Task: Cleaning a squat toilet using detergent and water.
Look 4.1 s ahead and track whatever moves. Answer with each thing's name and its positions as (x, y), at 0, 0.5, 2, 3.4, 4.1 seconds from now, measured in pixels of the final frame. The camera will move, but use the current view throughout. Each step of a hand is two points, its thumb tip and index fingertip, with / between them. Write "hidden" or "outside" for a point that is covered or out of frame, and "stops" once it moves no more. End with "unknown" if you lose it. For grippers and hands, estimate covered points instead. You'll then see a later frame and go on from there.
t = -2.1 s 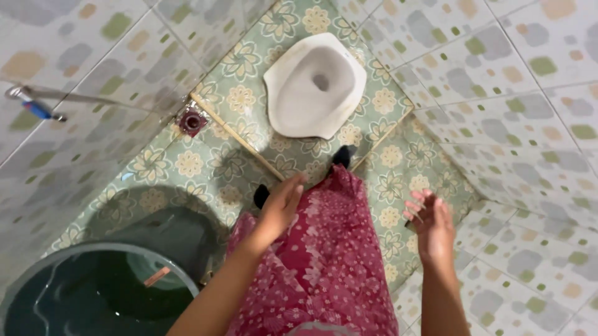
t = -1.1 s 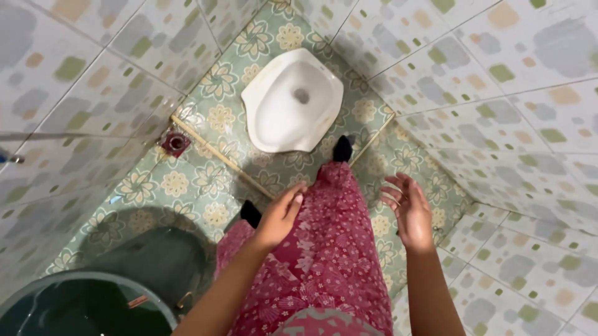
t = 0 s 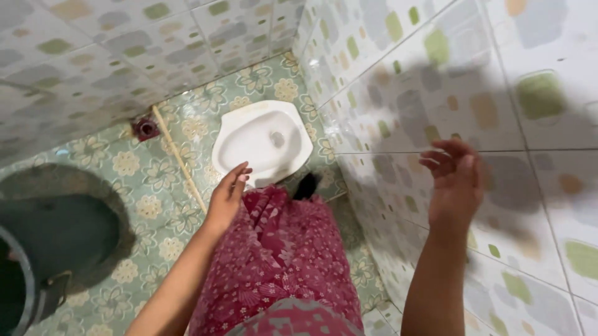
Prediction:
left hand: (245, 178)/(248, 164) (230, 199)/(232, 184) (65, 268)/(64, 250) (75, 140)/(79, 126) (69, 101)/(80, 90)
right hand: (471, 157)/(454, 143) (388, 151)/(373, 143) (145, 130)/(137, 129) (146, 27)/(142, 31) (282, 194)/(286, 197)

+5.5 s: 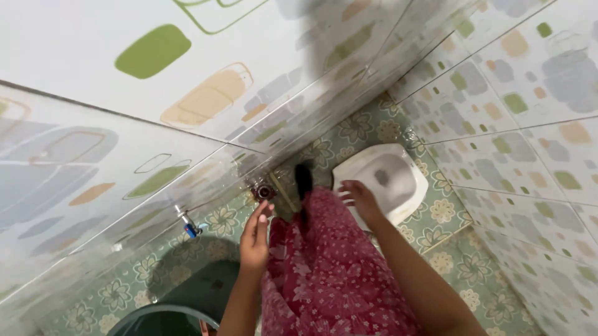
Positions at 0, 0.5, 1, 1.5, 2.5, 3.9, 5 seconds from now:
left hand: (263, 218)/(266, 203) (281, 219)/(286, 206) (279, 209)/(284, 197) (287, 219)/(291, 204) (397, 260)/(395, 248) (478, 269)/(477, 261) outside
right hand: (349, 184)/(342, 184) (365, 193)/(354, 197) (367, 211)/(357, 212) (383, 215)/(374, 213) (452, 278)/(439, 273) outside outside

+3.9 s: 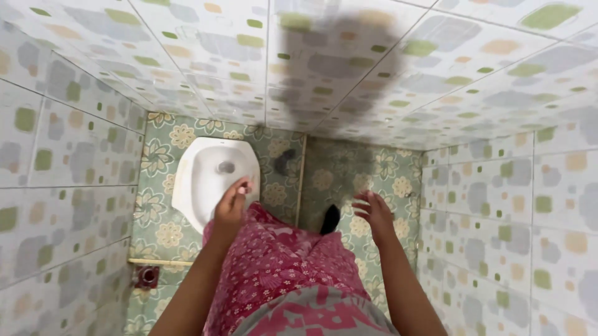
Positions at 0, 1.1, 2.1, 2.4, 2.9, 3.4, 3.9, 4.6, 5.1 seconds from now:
left hand: (242, 192)/(247, 183) (373, 185)/(369, 176) (392, 193)/(390, 184) (399, 183)/(395, 176) (335, 188)/(334, 181) (343, 171)/(341, 162) (355, 167)/(353, 159) (324, 168)/(322, 162) (357, 144)/(357, 136)
right hand: (371, 194)/(363, 192) (418, 169)/(404, 169) (448, 185)/(434, 183) (453, 197)/(440, 195) (415, 165)/(402, 166) (429, 157)/(417, 156) (443, 184)/(432, 182) (448, 175)/(436, 172) (439, 188)/(427, 186)

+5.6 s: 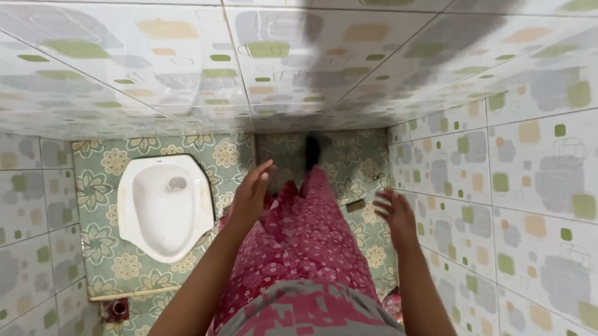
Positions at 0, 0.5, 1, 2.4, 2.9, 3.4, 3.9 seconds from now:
left hand: (267, 175)/(270, 162) (280, 180)/(283, 166) (315, 197)/(321, 185) (413, 163)/(413, 150) (403, 188)/(400, 179) (399, 180)/(396, 169) (387, 181)/(383, 170)
right hand: (396, 194)/(385, 190) (409, 205)/(397, 200) (414, 225)/(401, 217) (497, 198)/(480, 193) (486, 169)/(469, 172) (487, 189)/(469, 188) (487, 181)/(471, 180)

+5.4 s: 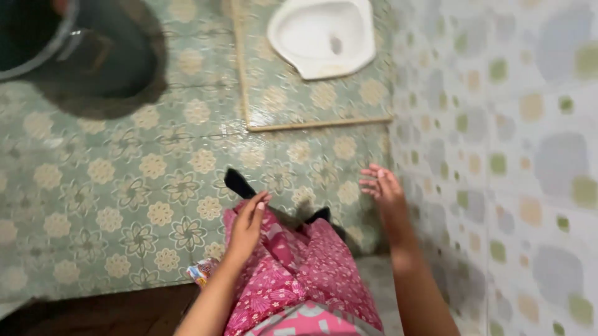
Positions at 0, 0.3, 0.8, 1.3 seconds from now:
left hand: (261, 206)/(265, 193) (177, 177)/(181, 164) (88, 125)/(98, 112) (26, 42)/(31, 43)
right hand: (382, 173)/(371, 167) (246, 144)/(240, 145) (168, 85)/(164, 93) (80, 8)/(85, 16)

